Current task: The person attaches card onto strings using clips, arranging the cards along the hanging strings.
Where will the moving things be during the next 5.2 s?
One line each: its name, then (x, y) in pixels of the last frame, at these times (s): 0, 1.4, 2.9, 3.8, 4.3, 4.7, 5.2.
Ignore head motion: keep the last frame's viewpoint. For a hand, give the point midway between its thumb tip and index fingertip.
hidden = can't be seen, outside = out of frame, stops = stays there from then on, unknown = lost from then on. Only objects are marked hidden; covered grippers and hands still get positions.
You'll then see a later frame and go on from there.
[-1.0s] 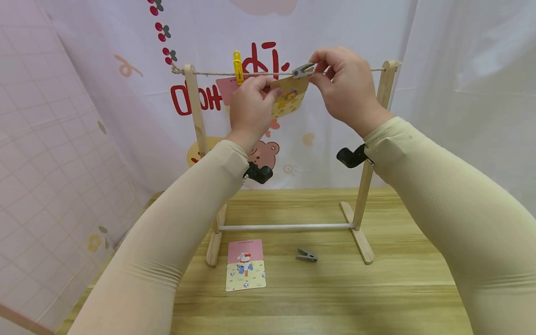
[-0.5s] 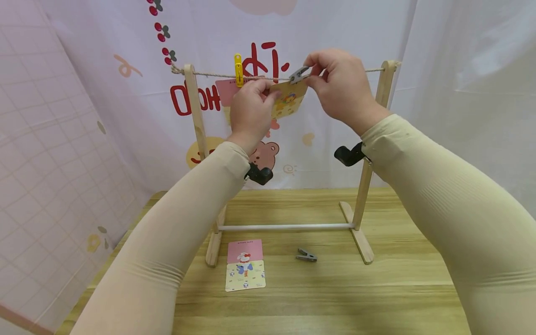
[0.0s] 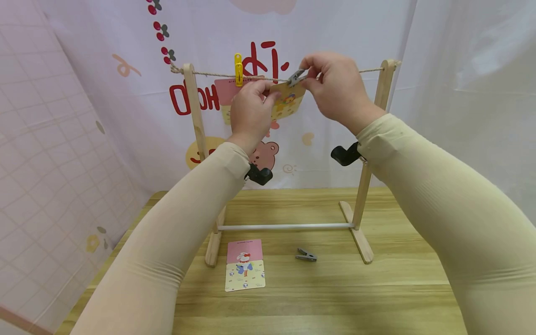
tan and yellow lion card: (288, 100) (286, 103) (297, 110) stops
left hand: (282, 88) (279, 92) (275, 94) (274, 125) (270, 144) (267, 160) (265, 183)
right hand: (300, 77) (300, 86) (300, 73) (308, 96) (311, 116) (312, 132) (313, 159)

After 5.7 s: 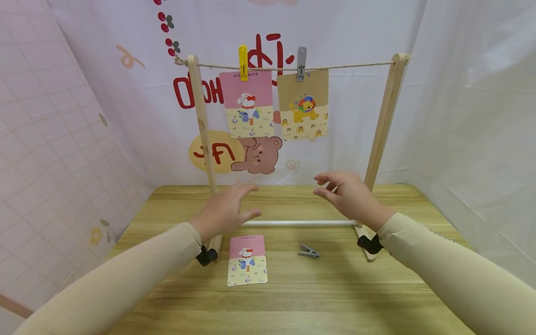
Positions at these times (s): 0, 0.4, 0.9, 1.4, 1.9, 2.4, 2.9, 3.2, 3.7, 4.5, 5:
pink and yellow rabbit card: (247, 260) (247, 260) (247, 260) (247, 260) (247, 260) (247, 260) (247, 260) (251, 258) (253, 261) (259, 259) (261, 258)
left hand: (261, 202) (259, 226) (253, 257) (254, 264) (251, 256) (251, 256) (252, 254) (250, 253) (251, 253) (259, 247) (261, 239)
right hand: (315, 188) (311, 210) (309, 245) (307, 255) (307, 255) (309, 254) (308, 254) (308, 255) (308, 255) stops

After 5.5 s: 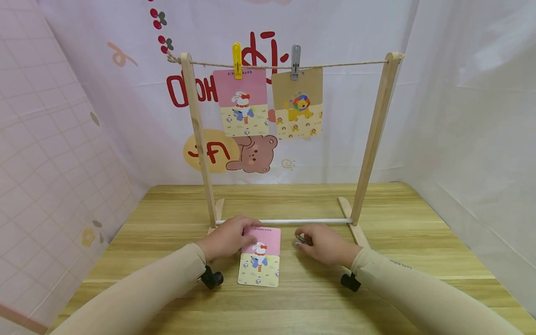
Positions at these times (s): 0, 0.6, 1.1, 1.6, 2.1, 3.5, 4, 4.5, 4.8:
pink and yellow rabbit card: (260, 256) (264, 252) (266, 248) (269, 244) (271, 241) (271, 211) (274, 206) (281, 200) (285, 195)
gray clothespin: (301, 238) (301, 233) (302, 228) (302, 225) (303, 222) (306, 206) (310, 199) (317, 193) (322, 188)
left hand: (260, 234) (263, 231) (263, 227) (262, 227) (263, 226) (264, 208) (268, 202) (274, 197) (279, 192)
right hand: (297, 243) (298, 237) (300, 234) (301, 229) (303, 226) (311, 210) (314, 202) (321, 196) (326, 192)

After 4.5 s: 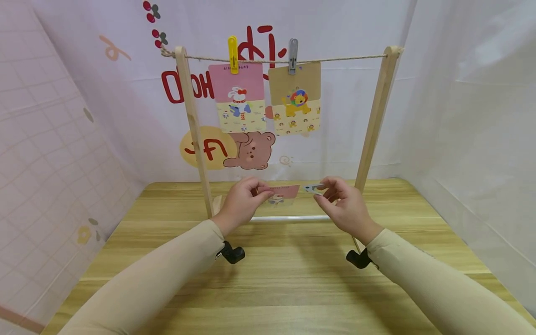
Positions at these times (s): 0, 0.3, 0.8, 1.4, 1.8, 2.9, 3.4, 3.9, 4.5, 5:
pink and yellow rabbit card: (279, 197) (283, 192) (290, 183) (304, 169) (309, 160) (325, 129) (337, 110) (343, 96) (343, 87) (342, 84)
gray clothespin: (315, 190) (320, 185) (326, 177) (339, 163) (346, 153) (364, 109) (371, 82) (368, 64) (367, 51) (363, 53)
left hand: (272, 194) (276, 189) (282, 180) (294, 165) (301, 155) (320, 120) (332, 98) (340, 83) (341, 76) (340, 73)
right hand: (319, 193) (324, 189) (332, 182) (345, 167) (353, 156) (375, 111) (382, 83) (377, 65) (375, 50) (370, 50)

